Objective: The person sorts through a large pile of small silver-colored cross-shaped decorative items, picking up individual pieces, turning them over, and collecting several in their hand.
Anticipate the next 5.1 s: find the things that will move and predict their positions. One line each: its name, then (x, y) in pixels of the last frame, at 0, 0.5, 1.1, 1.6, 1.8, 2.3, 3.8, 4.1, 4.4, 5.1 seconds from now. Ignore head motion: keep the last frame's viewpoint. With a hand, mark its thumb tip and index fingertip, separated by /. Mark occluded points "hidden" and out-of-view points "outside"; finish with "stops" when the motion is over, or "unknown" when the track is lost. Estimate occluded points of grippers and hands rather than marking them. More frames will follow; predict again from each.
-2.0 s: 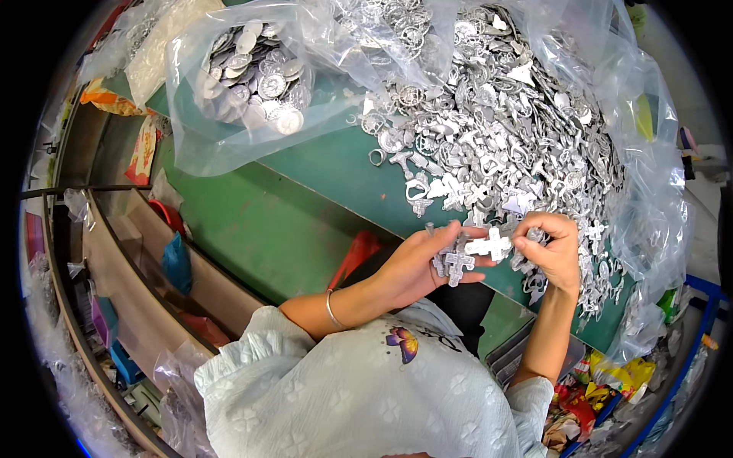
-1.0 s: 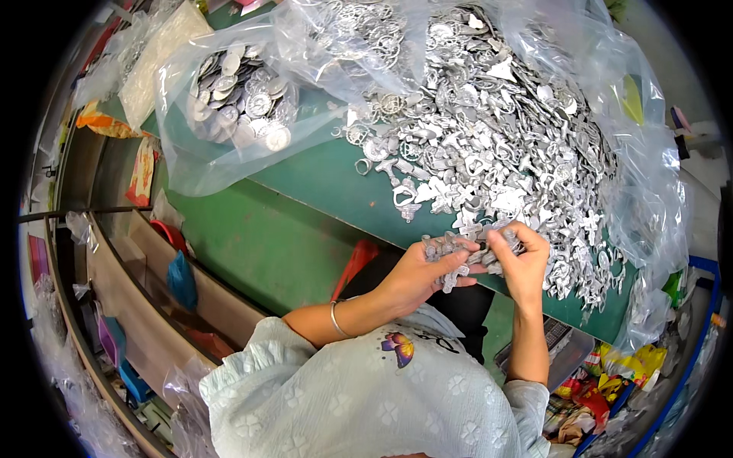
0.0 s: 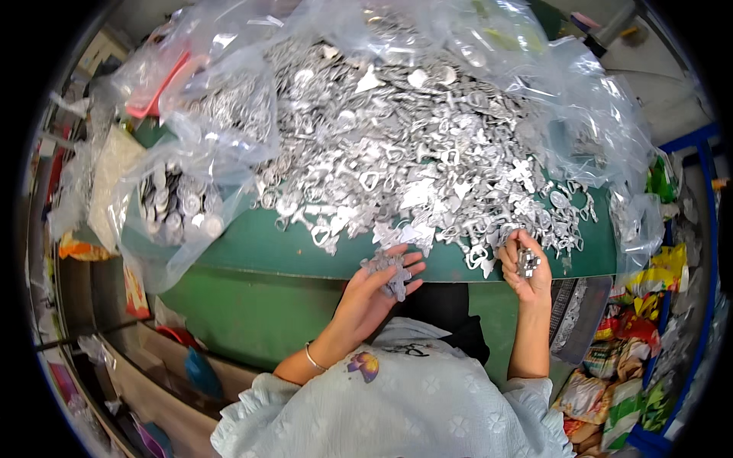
bunch of silver crosses: (389, 274) (495, 240) hidden hidden hidden hidden (494, 255) (492, 248) (496, 252) (501, 249)
small bunch of silver crosses: (527, 262) (551, 254) (568, 251) (543, 113) hidden hidden hidden hidden hidden hidden
clear plastic bag: (584, 114) (584, 114) (582, 116) (573, 116) (569, 114) (597, 133) (588, 116) stops
left hand: (393, 265)/(406, 247) (507, 217)/(515, 219) (548, 119)/(549, 107) (567, 116)/(536, 88) (570, 115)/(540, 85) (602, 96)/(587, 81) (494, 222)/(516, 228) (500, 215)/(516, 222) (508, 237)/(515, 224) (492, 220)/(511, 216)
right hand: (523, 232)/(513, 235) (555, 227)/(550, 221) (563, 240)/(560, 236) (540, 115)/(542, 105) (533, 108)/(531, 103) (586, 103)/(575, 101) (534, 177)/(541, 171) (522, 229)/(518, 220) (517, 169)/(529, 174) (510, 171)/(508, 159)

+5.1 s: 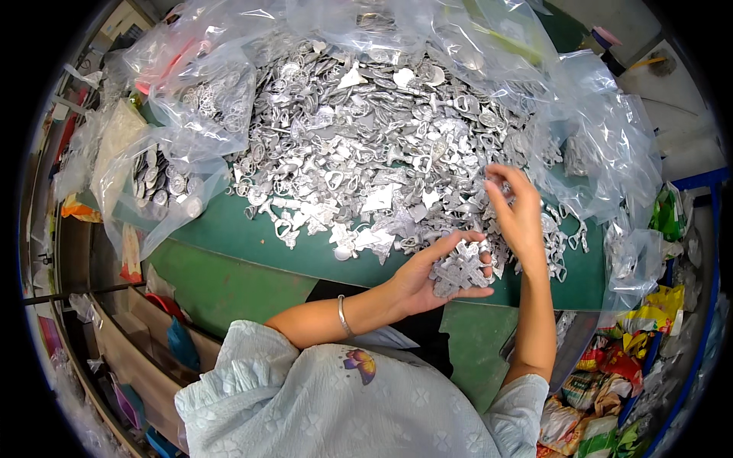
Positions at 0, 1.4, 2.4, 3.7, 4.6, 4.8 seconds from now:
bunch of silver crosses: (460, 269) (400, 260) (390, 249) (385, 257) stops
left hand: (454, 237)/(480, 235) (398, 228)/(410, 223) (375, 221)/(401, 210) (387, 228)/(398, 219) stops
right hand: (488, 186)/(489, 172) (463, 221)/(453, 225) (452, 154)/(461, 145) (571, 173)/(573, 163) (546, 152)/(557, 148) (551, 164)/(561, 158)

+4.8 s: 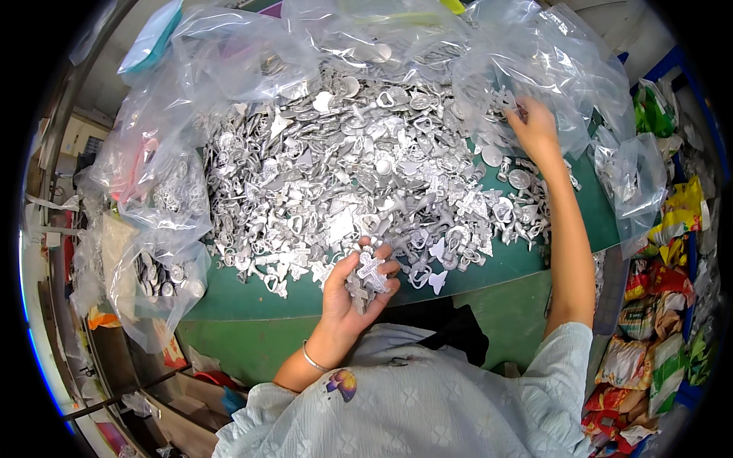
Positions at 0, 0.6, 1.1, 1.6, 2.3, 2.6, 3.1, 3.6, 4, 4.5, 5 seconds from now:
bunch of silver crosses: (366, 279) (392, 264) (398, 265) (391, 263) (397, 265) (395, 265) stops
silver cross: (519, 112) (484, 213) (437, 262) (448, 233) (535, 112) hidden hidden hidden hidden hidden hidden
left hand: (350, 257)/(361, 242) (373, 234)/(403, 223) (378, 235)/(414, 217) (361, 226)/(404, 209) (377, 240)/(406, 221) (370, 243)/(400, 224) (363, 239)/(392, 220) stops
right hand: (506, 116)/(515, 105) (492, 227)/(476, 203) (419, 269)/(427, 251) (449, 229)/(454, 230) (525, 107)/(521, 99) (496, 103)/(502, 90) (504, 117)/(511, 107) (516, 102)/(511, 97) (514, 111)/(509, 107) (529, 112)/(523, 99) (530, 110)/(523, 105)

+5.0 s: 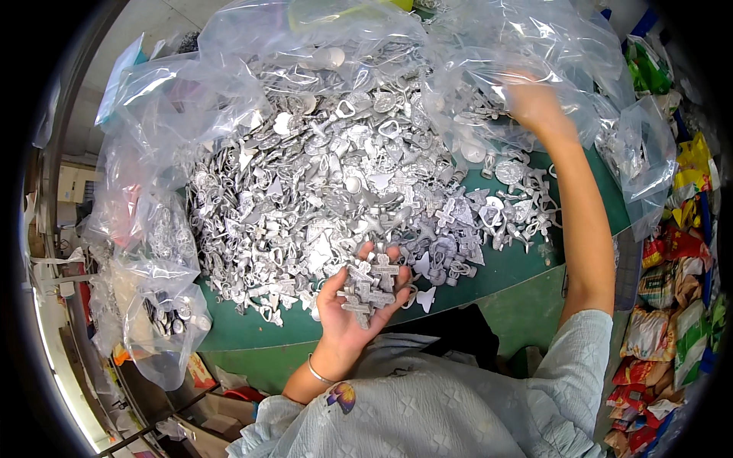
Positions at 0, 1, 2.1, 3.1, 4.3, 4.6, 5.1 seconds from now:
bunch of silver crosses: (370, 287) (368, 288) (388, 290) (401, 298) (393, 295) stops
silver cross: hidden (465, 104) (453, 256) hidden hidden hidden hidden
silver cross: hidden hidden hidden hidden (495, 138) (505, 150) (504, 154)
left hand: (335, 270)/(364, 243) (334, 271)/(362, 245) (359, 260)/(404, 238) (381, 272)/(415, 252) (370, 271)/(401, 251) stops
right hand: (508, 88)/(501, 84) (473, 110)/(474, 88) (476, 253)/(459, 240) (494, 135)/(487, 126) (499, 141)/(499, 128) (515, 143)/(511, 139) (513, 141)/(511, 139)

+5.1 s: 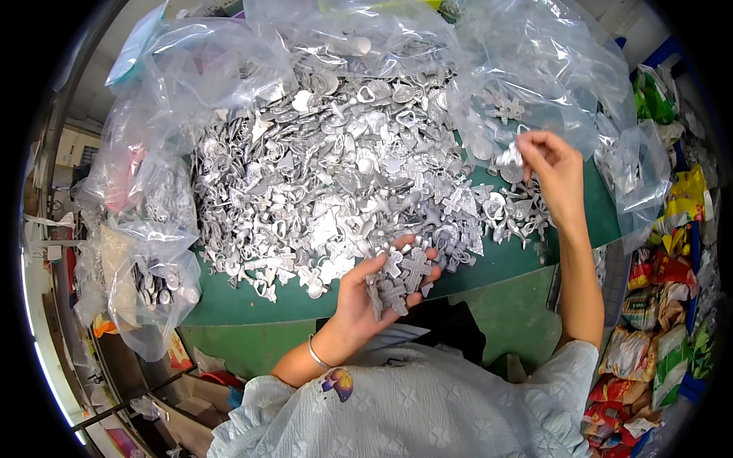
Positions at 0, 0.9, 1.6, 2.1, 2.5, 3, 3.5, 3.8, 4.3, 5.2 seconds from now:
silver cross: hidden hidden (500, 169) (494, 181) (488, 200) hidden hidden hidden hidden hidden
right hand: (521, 143)/(519, 142) (516, 88)/(508, 85) (526, 157)/(513, 153) (518, 169)/(509, 166) (510, 184)/(499, 185) (458, 216)/(454, 204) (509, 112)/(515, 108) (507, 110)/(503, 102) (511, 112)/(505, 106) (512, 105)/(518, 100)

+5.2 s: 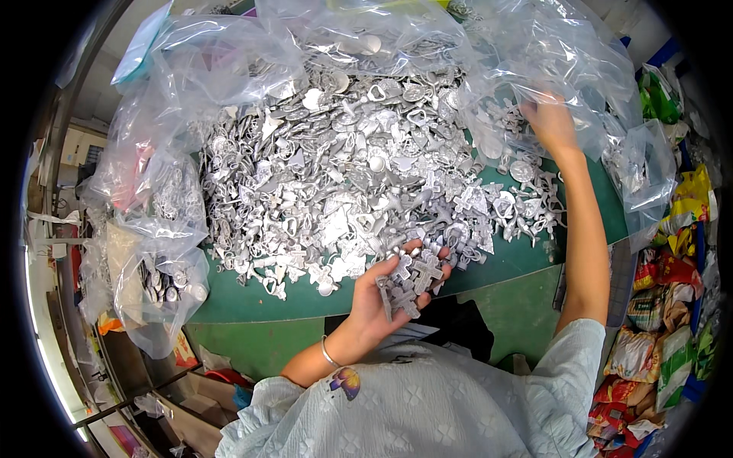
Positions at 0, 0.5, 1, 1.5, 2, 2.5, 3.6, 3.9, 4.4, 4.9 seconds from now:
silver cross: hidden (525, 125) (514, 136) (511, 146) (494, 191) (461, 252) hidden hidden hidden hidden
left hand: (392, 254)/(415, 241) (393, 253)/(416, 240) (397, 254)/(419, 239) (395, 253)/(419, 239) (394, 250)/(423, 237) (393, 245)/(431, 233) (396, 254)/(418, 239) (394, 254)/(416, 237) (398, 255)/(421, 239) (399, 257)/(422, 241)
right hand: (522, 105)/(528, 99) (534, 128)/(537, 125) (533, 144)/(528, 135) (530, 153)/(525, 142) (515, 188)/(508, 180) (480, 241)/(472, 234) (521, 121)/(522, 109) (537, 121)/(535, 113) (539, 159)/(531, 151) (527, 100)/(523, 92)

